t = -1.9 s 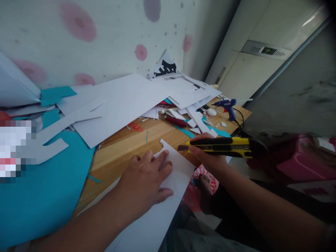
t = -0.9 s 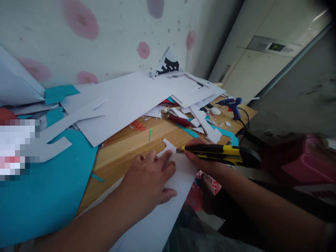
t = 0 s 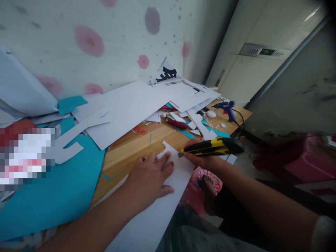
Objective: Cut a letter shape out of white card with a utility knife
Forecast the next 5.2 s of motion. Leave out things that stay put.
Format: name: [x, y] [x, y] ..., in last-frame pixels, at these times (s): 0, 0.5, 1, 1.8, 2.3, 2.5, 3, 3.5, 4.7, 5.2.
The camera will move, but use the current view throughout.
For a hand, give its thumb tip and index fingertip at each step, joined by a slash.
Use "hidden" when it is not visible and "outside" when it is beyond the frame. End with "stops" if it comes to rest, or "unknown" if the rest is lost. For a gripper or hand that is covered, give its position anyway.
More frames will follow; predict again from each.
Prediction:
yellow and black utility knife: [211, 147] [229, 136] [188, 140] [165, 158] [165, 156] [165, 153] [170, 148] [176, 142] [189, 123] [221, 126]
white card with scored letter outline: [155, 203] [147, 204] [141, 216] [136, 224] [138, 225] [137, 224] [137, 224] [140, 216] [149, 195] [143, 205]
left hand: [172, 188]/[173, 166] [170, 205]/[169, 168] [132, 199]/[135, 175] [127, 217]/[137, 178] [128, 215]/[136, 180] [128, 214]/[137, 181] [127, 213]/[138, 177] [127, 212]/[136, 176] [123, 210]/[135, 176] [130, 203]/[133, 172]
right hand: [185, 154]/[185, 150] [197, 141]/[198, 138] [169, 161]/[165, 154] [147, 188]/[144, 181] [149, 184]/[147, 178] [150, 183]/[149, 176] [156, 175]/[155, 169] [164, 165]/[163, 159] [181, 143]/[179, 138] [204, 139]/[205, 136]

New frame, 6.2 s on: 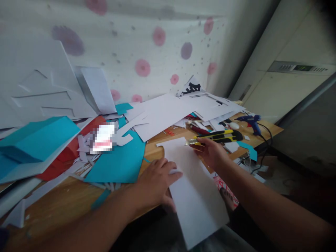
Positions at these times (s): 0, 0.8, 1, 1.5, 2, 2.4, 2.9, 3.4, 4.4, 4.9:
yellow and black utility knife: [216, 137] [214, 142] [211, 142] [208, 143] [213, 148] [217, 150] [214, 138] [217, 146] [218, 150] [225, 155]
white card with scored letter outline: [193, 188] [183, 153] [182, 152] stops
left hand: [177, 205]/[182, 175] [163, 159]/[173, 153] [169, 161]/[175, 153] [174, 167]/[176, 156] [177, 166]/[177, 154] [177, 165]/[176, 154] [177, 165]/[177, 155] [175, 165]/[181, 157] stops
right hand: [196, 138]/[196, 138] [192, 148]/[191, 145] [189, 147]/[189, 144] [186, 148]/[186, 145] [191, 152]/[188, 150] [194, 155]/[194, 154] [194, 143]/[193, 142] [193, 150]/[192, 147] [194, 154]/[193, 149] [199, 157]/[197, 153]

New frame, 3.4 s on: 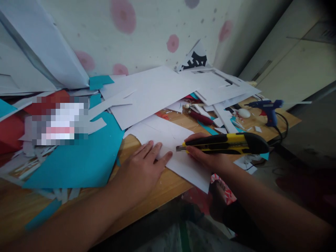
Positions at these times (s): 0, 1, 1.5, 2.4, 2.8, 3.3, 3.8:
yellow and black utility knife: [223, 144] [224, 150] [233, 158] [252, 157] [256, 157] [261, 170] [257, 180]
white card with scored letter outline: [171, 146] [170, 145] [171, 145] [175, 145] [174, 145] [173, 149] [169, 159]
left hand: [161, 164]/[170, 154] [161, 164]/[170, 151] [160, 164]/[170, 151] [158, 164]/[168, 151] [159, 165]/[168, 152] [164, 169]/[169, 154] [178, 179]/[187, 160]
right hand: [187, 147]/[186, 142] [188, 152]/[187, 146] [195, 156]/[193, 150] [215, 164]/[211, 156] [221, 166]/[216, 159] [219, 179]/[213, 170] [214, 193]/[206, 185]

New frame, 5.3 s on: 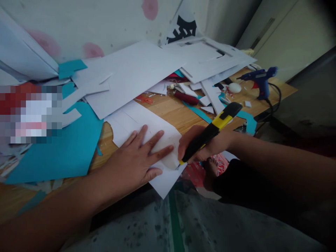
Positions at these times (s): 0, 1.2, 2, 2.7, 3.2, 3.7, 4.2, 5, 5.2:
yellow and black utility knife: [211, 132] [205, 121] [215, 125] [221, 116] [210, 99] hidden hidden hidden hidden
white card with scored letter outline: [151, 143] [153, 143] [149, 142] [151, 147] [166, 179] [151, 147] [144, 70] [157, 77] [162, 63]
left hand: [161, 173]/[172, 149] [157, 169]/[171, 149] [162, 198]/[172, 164] [156, 190]/[172, 182] outside [144, 241]/[157, 234] [109, 138]/[130, 130] [124, 157]/[131, 135] [128, 154]/[133, 140]
right hand: [192, 165]/[182, 161] [198, 151]/[187, 145] [200, 154]/[191, 147] [210, 143]/[204, 137] [197, 122]/[205, 119] [201, 91]/[183, 120] [166, 111]/[165, 103] [160, 140]/[158, 118] [161, 143]/[161, 120]

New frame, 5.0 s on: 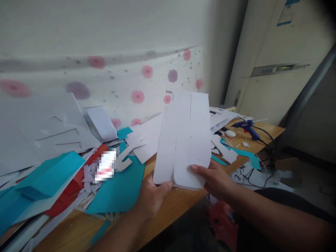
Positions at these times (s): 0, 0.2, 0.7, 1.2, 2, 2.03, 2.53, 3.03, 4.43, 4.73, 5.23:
white card with scored letter outline: [185, 140] [187, 136] [183, 150] [182, 161] [186, 177] [187, 177] [185, 182] [184, 179] [177, 212] [173, 216] [189, 209]
long white card offcut with hooked end: hidden hidden hidden hidden hidden hidden hidden [154, 206] [136, 169] stops
left hand: [173, 180]/[172, 169] [175, 177]/[175, 171] [174, 195]/[180, 176] [175, 194]/[180, 176] [172, 184]/[180, 173] [172, 185]/[180, 173] [161, 167]/[168, 166] [146, 156]/[151, 173] [177, 179]/[178, 178] [180, 181]/[182, 178] [192, 181]/[193, 180]
right hand: [191, 167]/[187, 158] [192, 169]/[188, 159] [194, 176]/[187, 165] [196, 188]/[186, 174] [200, 189]/[188, 177] [201, 190]/[188, 177] [196, 198]/[183, 187] [190, 195]/[181, 185] [187, 158]/[191, 168] [177, 164]/[182, 169] [188, 162]/[191, 168]

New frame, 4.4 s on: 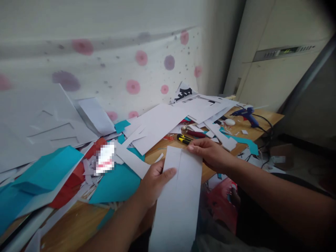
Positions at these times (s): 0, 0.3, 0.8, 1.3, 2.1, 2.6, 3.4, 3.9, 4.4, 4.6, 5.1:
white card with scored letter outline: [178, 198] [174, 203] [190, 195] [185, 190] [195, 189] [190, 189] [190, 184] [191, 189] [189, 186] [189, 181] [187, 172]
small white card offcut: hidden hidden hidden hidden hidden [196, 149] [179, 140] [174, 141] [174, 141] [174, 141] hidden
left hand: [177, 168]/[178, 167] [181, 169]/[182, 167] [192, 169]/[193, 168] [177, 152]/[176, 149] [189, 167]/[185, 158] [189, 167]/[187, 158] [180, 158]/[176, 156] [181, 158]/[181, 156] [181, 159]/[178, 157] [179, 157]/[177, 154] [181, 159]/[179, 153]
right hand: [187, 147]/[191, 156] [177, 153]/[181, 158] [188, 150]/[191, 156] [188, 141]/[188, 146] [188, 147]/[188, 149] [191, 143]/[190, 143] [190, 137]/[189, 142] [190, 161]/[189, 163] [187, 161]/[185, 161] [185, 155]/[184, 157] [183, 158]/[182, 156]

